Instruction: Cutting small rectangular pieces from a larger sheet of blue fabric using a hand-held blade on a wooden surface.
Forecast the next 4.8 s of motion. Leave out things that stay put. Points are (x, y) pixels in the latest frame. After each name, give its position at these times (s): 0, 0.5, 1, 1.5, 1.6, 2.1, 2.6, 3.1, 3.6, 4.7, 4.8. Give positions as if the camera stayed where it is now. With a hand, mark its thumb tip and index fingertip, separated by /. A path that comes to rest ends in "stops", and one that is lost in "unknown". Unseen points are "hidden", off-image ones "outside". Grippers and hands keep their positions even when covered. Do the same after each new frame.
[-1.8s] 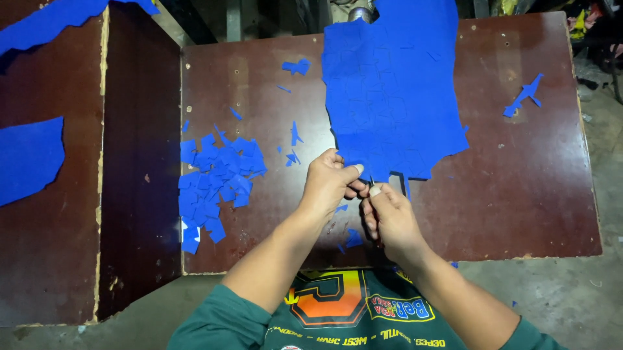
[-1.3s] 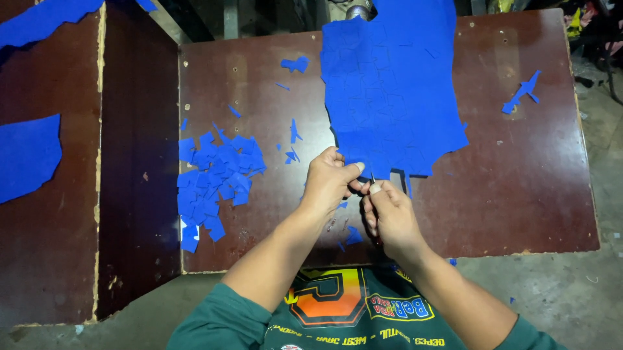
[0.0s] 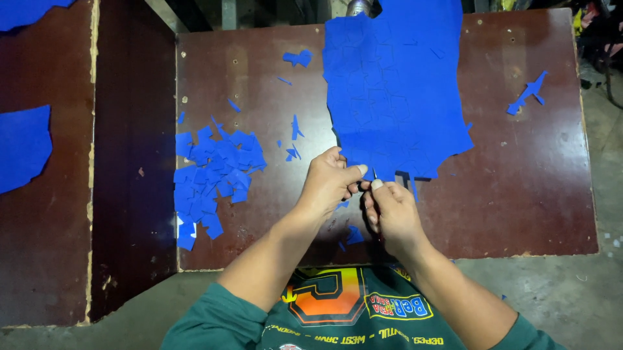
red-handled thread snips: (377, 196) (376, 195) (375, 192) (375, 192) (375, 192) (375, 191) (374, 190) (374, 190) (375, 189) (398, 208) (405, 154)
left hand: (363, 170)/(357, 167) (365, 173)/(357, 169) (361, 177)/(358, 172) (357, 156)/(359, 166) (356, 157)/(360, 165) (357, 157)/(362, 164) (354, 155)/(362, 164) (351, 156)/(360, 164) (353, 157)/(362, 166) (356, 168)/(357, 169) (360, 171)/(359, 170)
right hand: (374, 181)/(362, 199) (373, 180)/(365, 203) (372, 178)/(363, 201) (371, 179)/(365, 203) (370, 180)/(364, 202) (370, 178)/(364, 201) (370, 177)/(363, 200) (369, 177)/(363, 198) (369, 174)/(363, 194) (391, 197)/(382, 202) (407, 141)/(394, 139)

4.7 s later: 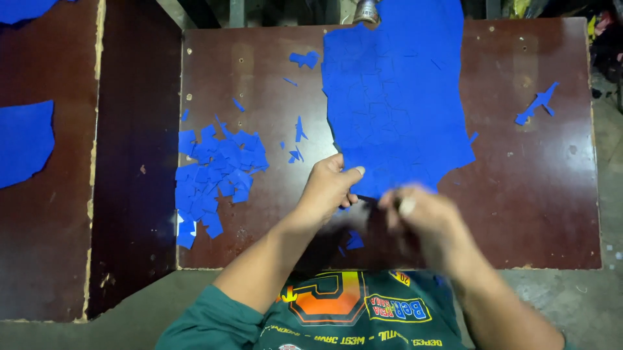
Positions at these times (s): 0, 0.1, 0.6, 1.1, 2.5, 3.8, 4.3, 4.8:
large blue fabric sheet: (395, 100) (395, 101) (453, 149) (454, 147) (457, 146) (454, 143) stops
red-handled thread snips: (401, 216) (410, 161) (387, 193) (371, 196) (372, 185) (367, 179) (362, 176) (361, 174)
left hand: (360, 172)/(361, 174) (364, 175)/(363, 175) (351, 166)/(351, 164) (342, 163)/(345, 162) (334, 155)/(343, 141) (341, 151)/(335, 145) (341, 155)/(339, 148) (340, 156)/(341, 147)
right hand: (395, 205)/(386, 209) (414, 148)/(399, 145) (390, 182)/(376, 178) (365, 182)/(353, 190) (368, 176)/(355, 178) (361, 164)/(348, 179) (358, 164)/(348, 177) (360, 167)/(350, 173)

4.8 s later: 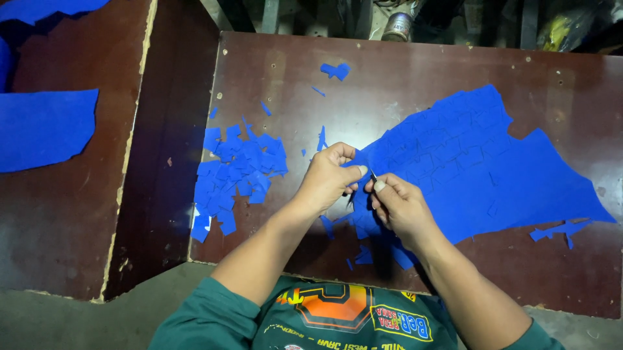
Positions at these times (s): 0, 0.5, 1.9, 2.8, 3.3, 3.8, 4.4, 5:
large blue fabric sheet: (474, 170) (473, 168) (467, 166) (462, 164) (462, 164) (458, 159) (449, 158) (446, 158)
red-handled thread snips: (378, 191) (380, 190) (379, 186) (376, 183) (376, 182) (374, 180) stops
left hand: (360, 171)/(361, 162) (360, 169)/(363, 164) (362, 169)/(360, 169) (358, 170)/(358, 171) (359, 169)/(358, 171) (358, 173)/(358, 173) (348, 169)/(351, 172) (347, 174)/(350, 175)
right hand: (378, 184)/(367, 189) (379, 183)/(367, 187) (377, 178)/(366, 183) (374, 174)/(367, 190) (375, 174)/(368, 184) (375, 172)/(370, 185) (367, 174)/(358, 186) (369, 170)/(358, 177)

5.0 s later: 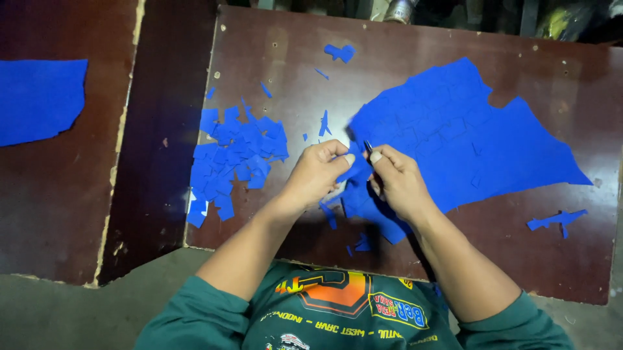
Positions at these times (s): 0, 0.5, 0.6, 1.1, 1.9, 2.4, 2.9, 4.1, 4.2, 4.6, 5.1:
large blue fabric sheet: (453, 146) (461, 157) (452, 173) stops
red-handled thread snips: (374, 165) (401, 162) (404, 161) (382, 177) (403, 187) (390, 188) (390, 185) (394, 182) (394, 182) (396, 181) (408, 194)
small blue fabric piece: hidden (372, 167) (373, 165) (365, 152) (370, 146) (368, 151) (371, 154) (376, 161) (377, 160) (382, 160) (373, 156)
left hand: (351, 160)/(354, 161) (361, 176)/(370, 166) (362, 170)/(367, 164) (362, 155)/(364, 150) (372, 153)/(374, 157) (368, 159)/(369, 159) (370, 161)/(372, 163) (373, 168)/(375, 172) (374, 169)/(377, 172) (378, 174)/(380, 176) (368, 162)/(373, 162)
right hand: (374, 156)/(362, 163) (384, 163)/(387, 158) (388, 158)/(390, 158) (361, 181)/(369, 169) (412, 157)/(390, 163) (392, 177)/(378, 175) (391, 175)/(379, 178) (396, 174)/(386, 183) (395, 175)/(386, 183) (397, 173)/(386, 182) (414, 173)/(402, 166)

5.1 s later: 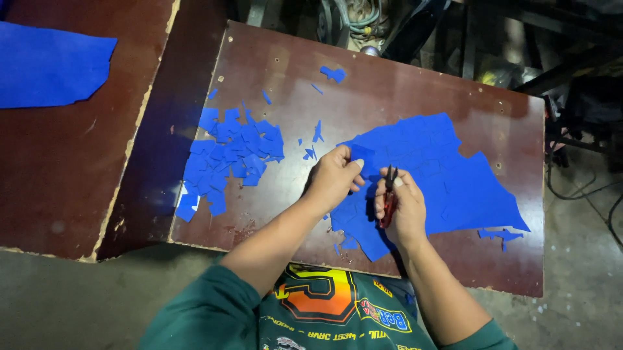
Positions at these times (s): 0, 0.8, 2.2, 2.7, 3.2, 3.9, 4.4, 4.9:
red-handled thread snips: (389, 195) (375, 193) stops
left hand: (359, 164)/(362, 165) (359, 163)/(362, 161) (363, 169)/(365, 164) (362, 168)/(362, 165) (367, 172)/(366, 174) stops
right hand: (395, 177)/(384, 171) (377, 184)/(365, 189) (378, 183)/(366, 186) (382, 182)/(368, 184) (379, 182)/(367, 188) (380, 180)/(368, 185) (378, 185)/(369, 190) (377, 182)/(371, 193)

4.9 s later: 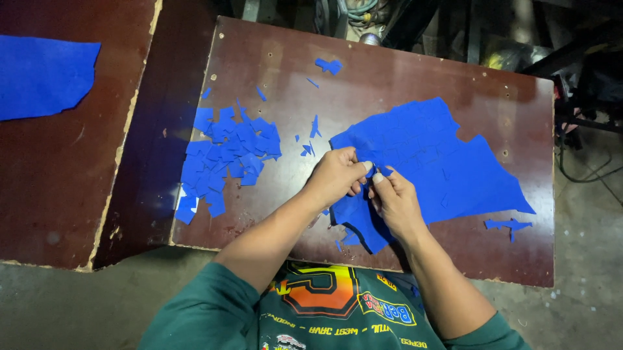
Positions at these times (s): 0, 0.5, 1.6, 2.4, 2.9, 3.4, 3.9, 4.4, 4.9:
red-handled thread snips: (376, 184) (376, 186) (377, 185) (375, 180) (376, 179) (377, 178) (378, 178) (403, 173) (390, 178)
small blue fabric piece: (370, 161) (373, 163) (367, 151) (369, 154) (372, 155) (372, 155) (369, 151) (374, 174) (366, 150)
left hand: (364, 169)/(366, 173) (365, 172)/(367, 174) (361, 156)/(359, 153) (368, 161)/(366, 161) (369, 164)/(368, 165) (368, 167)/(369, 168) (366, 172)/(369, 167) (369, 170)/(374, 158) (359, 146)/(361, 145)
right hand: (378, 176)/(372, 188) (374, 181)/(371, 183) (379, 178)/(367, 174) (377, 173)/(366, 175) (378, 172)/(368, 176) (379, 171)/(370, 177) (379, 172)/(370, 175) (385, 172)/(392, 163) (397, 165)/(386, 153)

